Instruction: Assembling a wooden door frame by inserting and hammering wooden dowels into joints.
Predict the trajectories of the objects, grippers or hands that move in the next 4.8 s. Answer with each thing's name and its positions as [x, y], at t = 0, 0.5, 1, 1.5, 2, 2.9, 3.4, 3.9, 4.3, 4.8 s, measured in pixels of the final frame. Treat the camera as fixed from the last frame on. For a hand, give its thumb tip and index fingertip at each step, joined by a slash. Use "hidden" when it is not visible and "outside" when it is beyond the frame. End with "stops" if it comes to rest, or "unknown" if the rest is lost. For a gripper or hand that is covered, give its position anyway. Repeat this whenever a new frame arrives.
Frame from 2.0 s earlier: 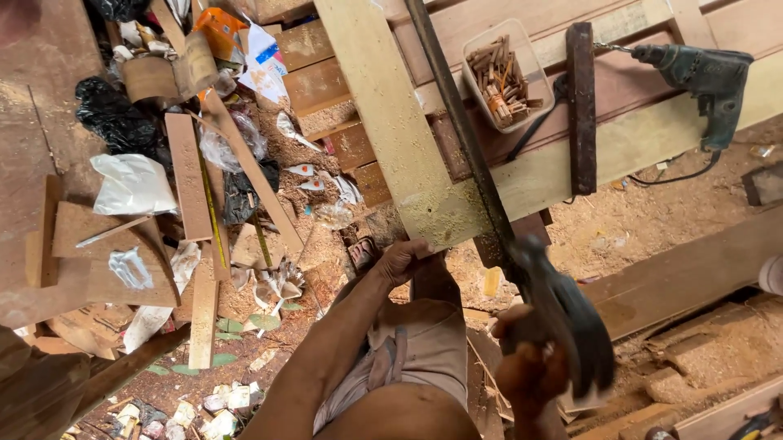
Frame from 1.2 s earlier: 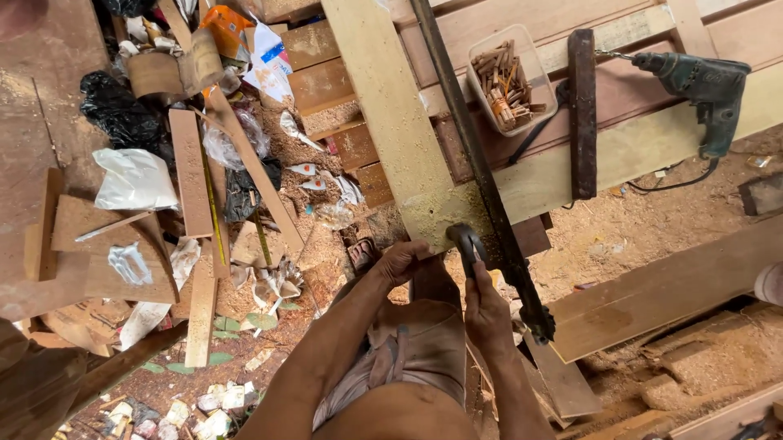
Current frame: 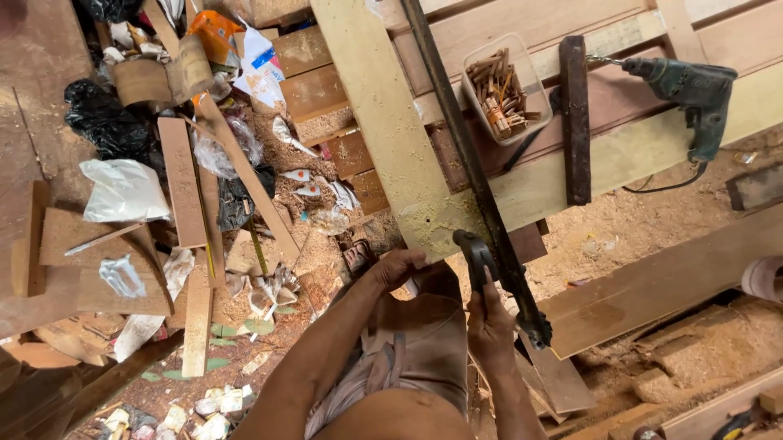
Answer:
claw hammer: [476, 259] [543, 244] [542, 195] stops
wooden dowel: hidden hidden hidden hidden hidden hidden [522, 62] [539, 58] [555, 76] [544, 80]
left hand: [427, 254]/[427, 260] [452, 259]/[449, 232] [420, 171]/[411, 169] [417, 119]/[398, 109] [419, 116]/[403, 103] stops
right hand: [472, 295]/[483, 264] [536, 273]/[557, 252] [552, 214]/[562, 203] [523, 71]/[528, 54] [510, 74]/[518, 63] [506, 85]/[508, 67] [524, 67]/[529, 61] [545, 63]/[553, 51] [567, 75]/[559, 70] [555, 85]/[558, 73]

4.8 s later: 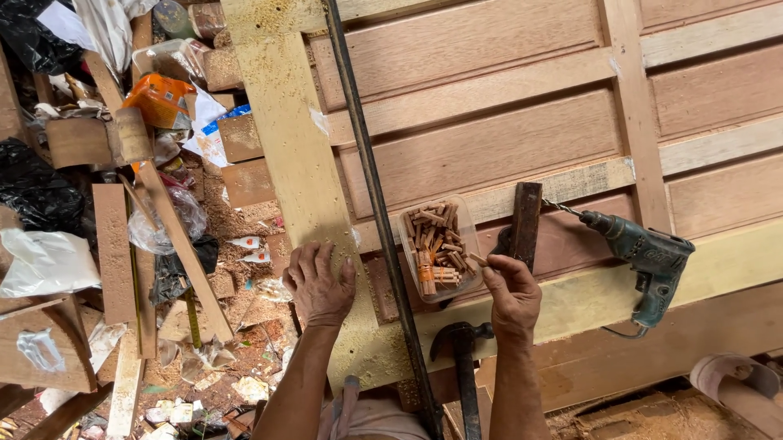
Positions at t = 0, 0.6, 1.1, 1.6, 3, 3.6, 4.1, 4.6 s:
small orange glue bottle: [426, 273] [424, 267] [461, 253] hidden [452, 246] [455, 256] hidden hidden
right hand: [486, 269]/[492, 256] [416, 288]/[431, 264] [454, 271]/[472, 254] [433, 230]/[449, 216] [444, 265]/[448, 253] [448, 278]/[454, 272] [432, 234]/[432, 229] [420, 230]/[425, 225]

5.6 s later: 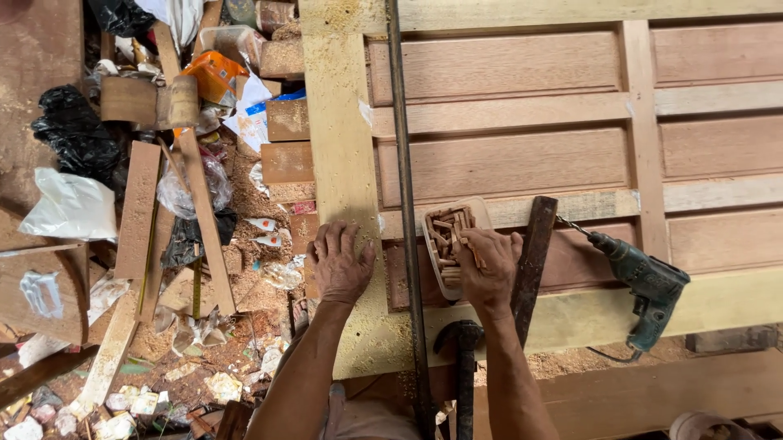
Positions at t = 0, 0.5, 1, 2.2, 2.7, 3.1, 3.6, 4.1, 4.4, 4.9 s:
claw hammer: [465, 357] [465, 357] [465, 357] [394, 402] [393, 397] [394, 395] [398, 402] [372, 406] [376, 395] [375, 428]
wooden dowel: [465, 241] [472, 294] [405, 365] [326, 357] [356, 341] [358, 340] [360, 342] [361, 344] [362, 345] [354, 354]
left hand: [370, 245]/[356, 229] [387, 278]/[384, 260] [399, 361]/[402, 349] [329, 367]/[332, 354] [356, 345]/[357, 342] [361, 347]/[361, 341] [364, 348]/[360, 339] [361, 351]/[359, 342] [362, 353]/[359, 343] [351, 364]/[333, 337]
right hand: [457, 240]/[460, 232] [468, 302]/[468, 293] [424, 385]/[421, 378] outside/[391, 420] [370, 437]/[385, 419] [369, 433]/[381, 420] outside/[391, 417] outside/[376, 438] outside/[381, 415] outside

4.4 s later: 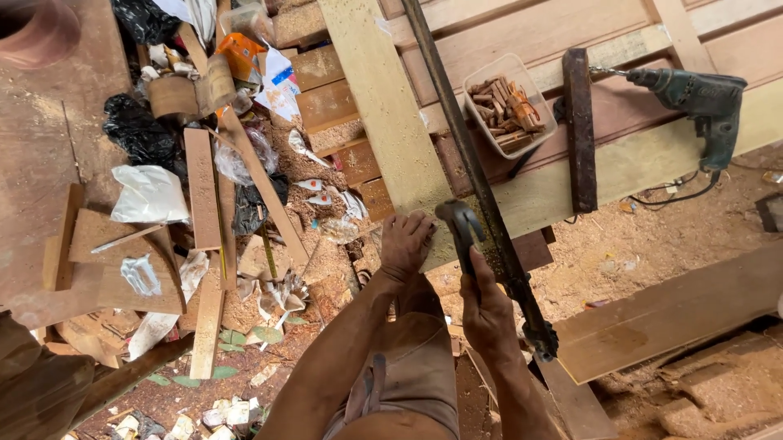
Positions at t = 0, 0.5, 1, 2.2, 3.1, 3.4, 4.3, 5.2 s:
claw hammer: [464, 235] [473, 240] [462, 239] [510, 270] [484, 236] [447, 236] [548, 208] [531, 172]
left hand: [436, 228]/[430, 220] [430, 232]/[406, 212] [429, 244]/[429, 236] [429, 244]/[427, 238] [426, 244]/[424, 234] [427, 248]/[424, 235] [409, 213]/[399, 226] [433, 128]/[420, 121]
right hand: [465, 285]/[474, 250] [476, 294]/[474, 268] [469, 293]/[478, 260] [493, 306]/[501, 277] [478, 288]/[484, 261] [459, 280]/[461, 249] [549, 252]/[563, 232] [492, 86]/[496, 77]

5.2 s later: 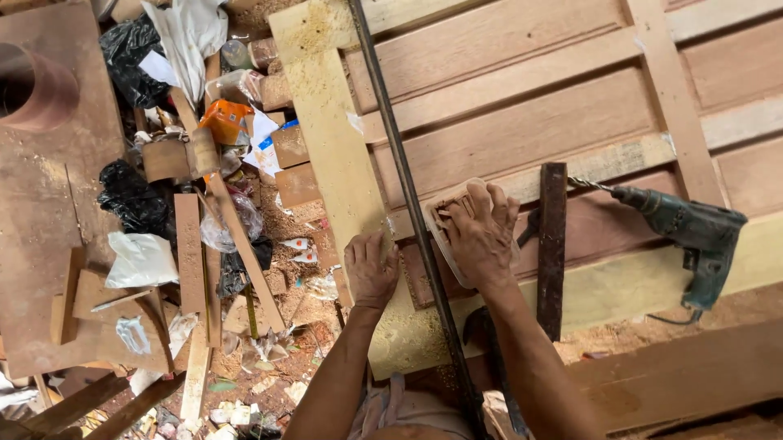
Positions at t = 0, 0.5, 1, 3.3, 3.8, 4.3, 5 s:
claw hammer: [482, 332] [482, 332] [482, 332] hidden hidden [366, 176] outside
wooden dowel: hidden hidden [443, 261] [270, 10] outside outside [269, 5]
left hand: [395, 246]/[383, 236] [390, 247]/[380, 236] [442, 272]/[445, 252] [297, 28]/[300, 30] [297, 18]/[298, 18] [304, 13]/[301, 17] [303, 20]/[298, 15]
right hand: [450, 224]/[454, 216] [450, 224]/[453, 221] [453, 279]/[453, 270] unknown

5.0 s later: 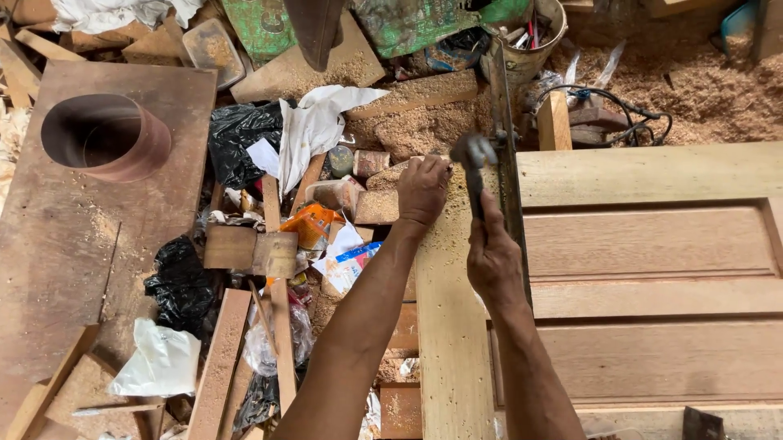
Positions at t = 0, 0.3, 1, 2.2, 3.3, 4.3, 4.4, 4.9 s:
claw hammer: [473, 165] [479, 155] [447, 165] [484, 139] [495, 256] outside stops
left hand: [452, 171]/[448, 165] [451, 170]/[447, 169] [415, 166]/[402, 139] [412, 169]/[404, 141] [430, 163]/[426, 150] [485, 375]/[480, 343] [486, 371]/[480, 340] [537, 423]/[520, 387]
right hand: [476, 221]/[482, 188] [482, 215]/[492, 180] [476, 215]/[476, 186] [500, 218]/[520, 182] [467, 312]/[472, 283] outside outside outside

